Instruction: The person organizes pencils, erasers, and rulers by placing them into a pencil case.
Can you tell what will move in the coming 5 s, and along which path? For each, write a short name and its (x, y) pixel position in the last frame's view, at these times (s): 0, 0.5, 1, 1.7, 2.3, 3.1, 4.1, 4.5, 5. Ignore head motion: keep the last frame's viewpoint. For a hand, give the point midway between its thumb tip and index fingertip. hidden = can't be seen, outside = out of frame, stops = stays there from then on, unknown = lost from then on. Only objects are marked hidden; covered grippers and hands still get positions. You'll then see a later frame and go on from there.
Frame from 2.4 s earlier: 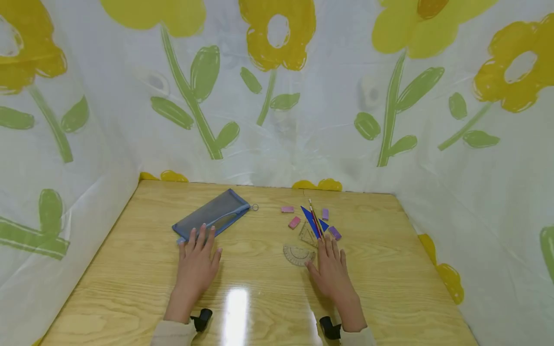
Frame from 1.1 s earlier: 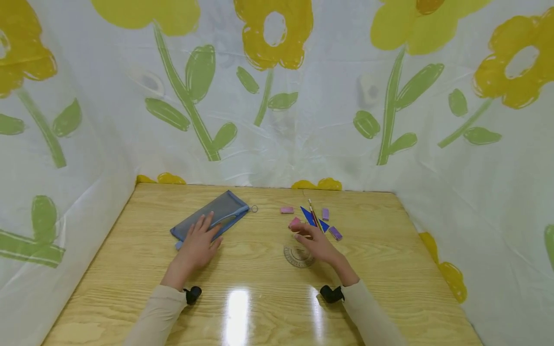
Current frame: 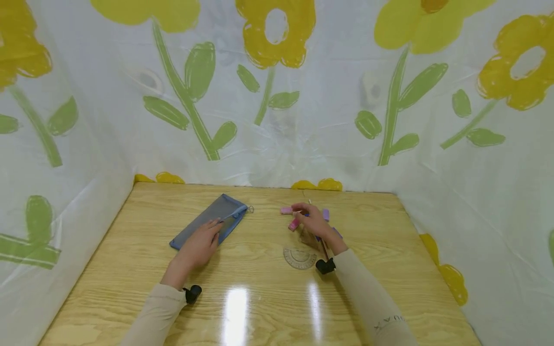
blue mesh pencil case: (210, 221) (226, 229) (223, 228) (223, 228) (223, 228) (222, 229) (223, 231) stops
light pink eraser: (287, 210) (287, 210) (287, 210) (286, 211) (285, 212) (285, 209) (266, 207) (257, 206) (249, 207)
left hand: (218, 230) (221, 222) (212, 218) (213, 220) (213, 220) (211, 219) (210, 220) (213, 219) (214, 219)
right hand: (290, 211) (291, 211) (289, 211) (289, 214) (288, 214) (287, 212) (269, 208) (259, 207) (251, 208)

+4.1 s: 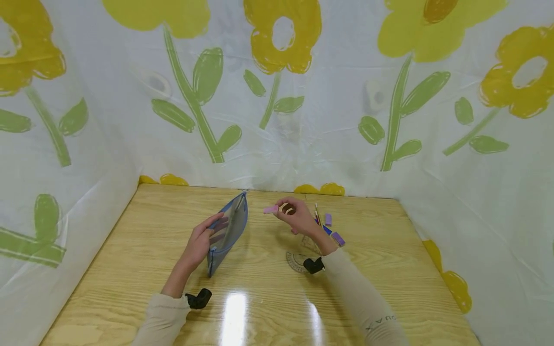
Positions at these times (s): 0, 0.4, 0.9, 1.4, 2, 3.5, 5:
light pink eraser: (270, 210) (261, 208) (253, 209) (252, 209) (250, 209) (236, 222) (238, 224)
right hand: (273, 210) (263, 210) (255, 210) (253, 210) (249, 207) (257, 210) (294, 231)

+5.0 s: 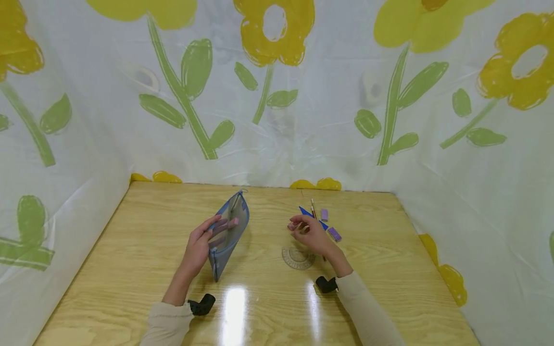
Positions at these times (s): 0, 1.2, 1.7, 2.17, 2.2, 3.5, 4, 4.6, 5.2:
darker pink eraser: (292, 226) (293, 224) (289, 226) (287, 227) (287, 227) (286, 229) (278, 233) (265, 233) (255, 222)
right hand: (289, 229) (297, 225) (290, 229) (287, 231) (287, 231) (285, 231) (276, 236) (264, 236) (254, 224)

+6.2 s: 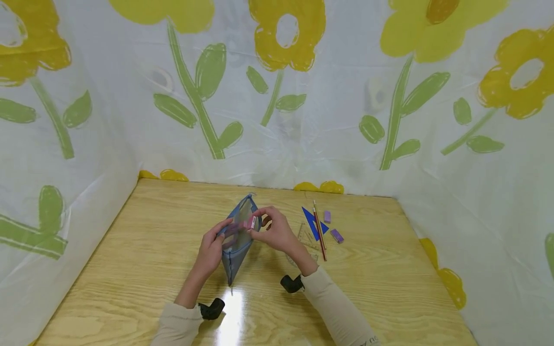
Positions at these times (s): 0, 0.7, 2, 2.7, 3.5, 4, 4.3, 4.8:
darker pink eraser: (252, 222) (246, 231) stops
right hand: (248, 226) (252, 222) (264, 230) (283, 236) (304, 241) (304, 244) (301, 247) (295, 258)

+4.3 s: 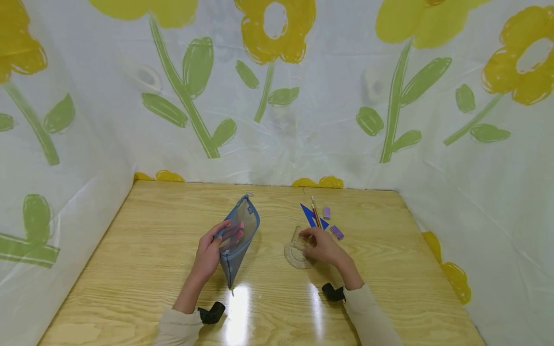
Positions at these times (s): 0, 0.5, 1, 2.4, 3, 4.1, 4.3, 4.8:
clear plastic protractor: (299, 257) (294, 256) (294, 256) (293, 254) (287, 251) (267, 219) (259, 216) (248, 215)
right hand: (300, 245) (293, 258) (293, 260) (290, 259) (283, 250) (265, 215) (261, 211) (252, 209)

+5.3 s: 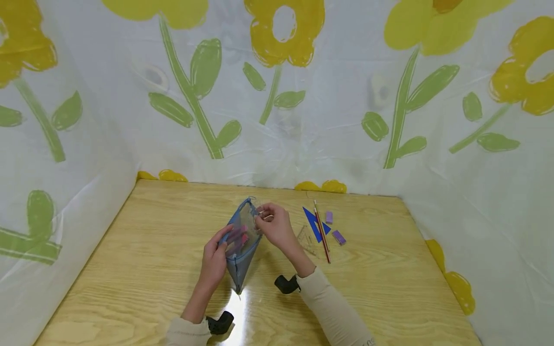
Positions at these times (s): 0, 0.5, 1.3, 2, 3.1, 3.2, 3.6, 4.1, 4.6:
right hand: (253, 215) (252, 213) (251, 216) (261, 223) (288, 238) (292, 237) (303, 238) (307, 239) (301, 239)

